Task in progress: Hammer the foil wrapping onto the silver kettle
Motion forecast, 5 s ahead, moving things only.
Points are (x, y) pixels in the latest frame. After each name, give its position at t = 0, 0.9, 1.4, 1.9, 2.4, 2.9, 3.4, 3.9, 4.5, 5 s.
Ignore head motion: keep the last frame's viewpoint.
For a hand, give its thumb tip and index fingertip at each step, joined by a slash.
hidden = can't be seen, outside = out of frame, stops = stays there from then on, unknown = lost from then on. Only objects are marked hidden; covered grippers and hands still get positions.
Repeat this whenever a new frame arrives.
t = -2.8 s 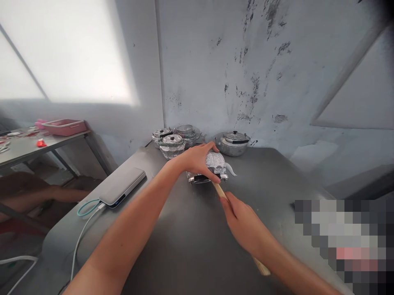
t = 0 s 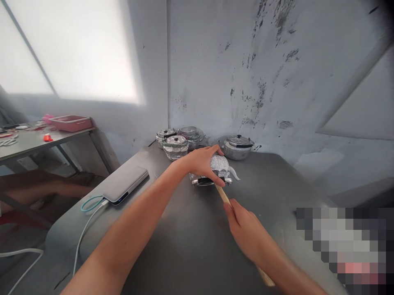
left hand: (224, 188)/(223, 156) (230, 185)/(226, 157) stops

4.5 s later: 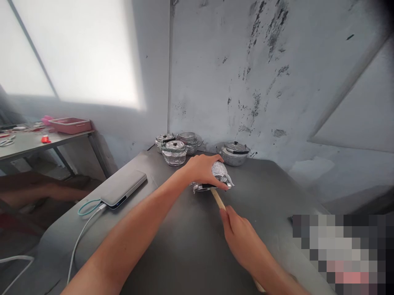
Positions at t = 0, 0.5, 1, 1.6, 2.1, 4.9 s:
wooden-handled hammer: (227, 216) (228, 217) (227, 217) (227, 216) (229, 218) (269, 199)
left hand: (229, 189)/(224, 163) (229, 189)/(224, 163) (229, 189)/(224, 163) (229, 190)/(224, 163) (230, 189)/(225, 163) (210, 155)/(208, 165)
right hand: (224, 210)/(224, 225) (224, 211)/(226, 227) (223, 210)/(225, 227) (223, 210)/(223, 223) (224, 211)/(226, 227) (260, 198)/(269, 217)

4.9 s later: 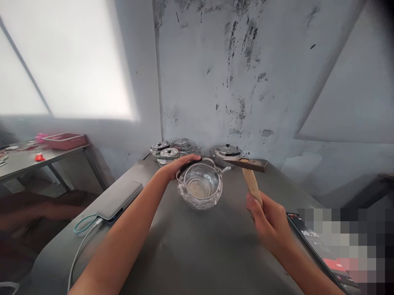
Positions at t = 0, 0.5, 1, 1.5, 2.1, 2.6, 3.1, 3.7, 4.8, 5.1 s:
foil-wrapped silver kettle: (201, 184) (197, 192) (196, 195) (196, 195) (196, 195) (196, 195) (196, 195) (196, 194) (192, 180) (194, 179)
wooden-handled hammer: (256, 197) (254, 197) (253, 196) (251, 198) (251, 198) (251, 198) (249, 198) (248, 198) (234, 199) (233, 202)
left hand: (201, 160)/(200, 170) (198, 167)/(197, 170) (203, 192)/(198, 196) (203, 194)/(196, 195) (199, 196)/(197, 195) (201, 195)/(198, 195) (204, 193)/(198, 195) (197, 176)/(194, 165) (189, 167)/(194, 160) (195, 172)/(198, 161)
right hand: (248, 198)/(259, 216) (247, 195)/(257, 214) (245, 195)/(255, 213) (243, 195)/(254, 212) (243, 195)/(254, 213) (241, 195)/(254, 212) (241, 195)/(254, 212) (239, 195)/(253, 212) (232, 199)/(246, 214) (232, 203)/(238, 214)

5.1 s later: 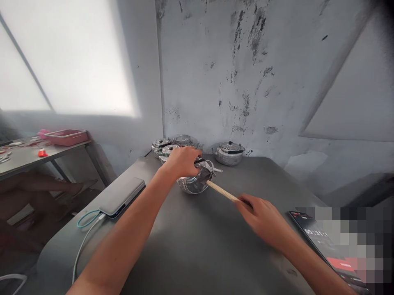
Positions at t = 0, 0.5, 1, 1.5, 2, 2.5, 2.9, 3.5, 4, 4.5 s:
foil-wrapped silver kettle: (196, 176) (205, 184) (206, 186) (204, 186) (203, 186) (202, 186) (203, 186) (202, 187) (203, 186) (201, 176)
wooden-handled hammer: (236, 200) (240, 211) (247, 233) (240, 238) (239, 240) (236, 235) (235, 235) (239, 233) (237, 238) (230, 212)
left hand: (198, 169)/(200, 158) (223, 189)/(222, 172) (222, 185)/(224, 173) (215, 182)/(223, 172) (218, 184)/(223, 172) (216, 181)/(222, 172) (216, 182)/(222, 172) (217, 184)/(223, 174) (215, 185)/(221, 172) (210, 175)/(214, 165)
right hand: (235, 200)/(241, 212) (233, 211)/(232, 212) (240, 229)/(234, 232) (236, 239)/(227, 222) (235, 235)/(225, 226) (231, 229)/(225, 230) (231, 232)/(225, 232) (232, 227)/(226, 234) (232, 233)/(230, 245) (223, 204)/(229, 220)

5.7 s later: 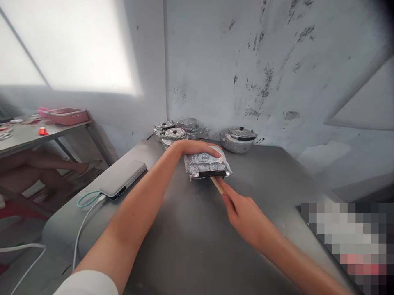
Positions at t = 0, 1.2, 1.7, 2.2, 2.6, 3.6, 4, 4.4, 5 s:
left hand: (221, 156)/(225, 153) (222, 155)/(224, 155) (221, 155)/(224, 154) (222, 154)/(224, 154) (221, 155)/(224, 154) (218, 156)/(221, 149) (211, 157)/(217, 147) (216, 157)/(220, 150) (217, 159)/(219, 149)
right hand: (225, 195)/(216, 177) (224, 200)/(214, 181) (224, 200)/(214, 183) (225, 199)/(215, 180) (225, 202)/(214, 182) (225, 203)/(213, 181) (225, 203)/(213, 180) (223, 204)/(210, 184) (219, 200)/(211, 179)

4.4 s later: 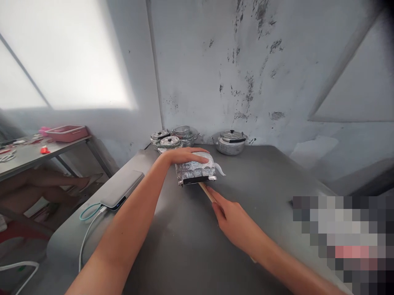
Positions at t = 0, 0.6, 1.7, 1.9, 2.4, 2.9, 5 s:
wooden-handled hammer: (217, 206) (216, 204) (211, 205) (212, 205) (211, 207) (213, 206) (238, 183)
right hand: (217, 205)/(204, 187) (213, 201)/(205, 182) (210, 203)/(200, 185) (210, 202)/(201, 185) (211, 204)/(201, 185) (212, 205)/(202, 184) (223, 184)/(231, 187)

